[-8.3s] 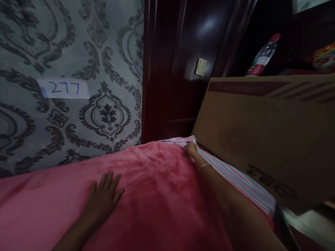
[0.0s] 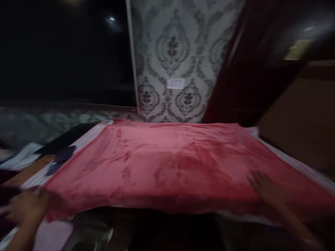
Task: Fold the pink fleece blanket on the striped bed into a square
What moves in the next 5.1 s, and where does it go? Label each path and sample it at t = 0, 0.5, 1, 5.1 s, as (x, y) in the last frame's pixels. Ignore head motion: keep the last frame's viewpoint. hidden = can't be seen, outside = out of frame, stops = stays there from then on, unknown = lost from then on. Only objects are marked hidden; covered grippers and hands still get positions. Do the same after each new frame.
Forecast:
pink fleece blanket: hidden (163, 151) (174, 155) hidden

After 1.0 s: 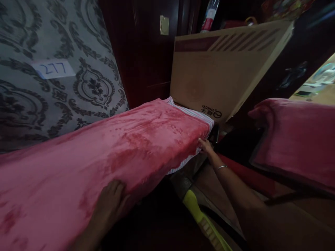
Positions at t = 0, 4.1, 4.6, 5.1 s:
pink fleece blanket: (97, 171) hidden (77, 181) (101, 157)

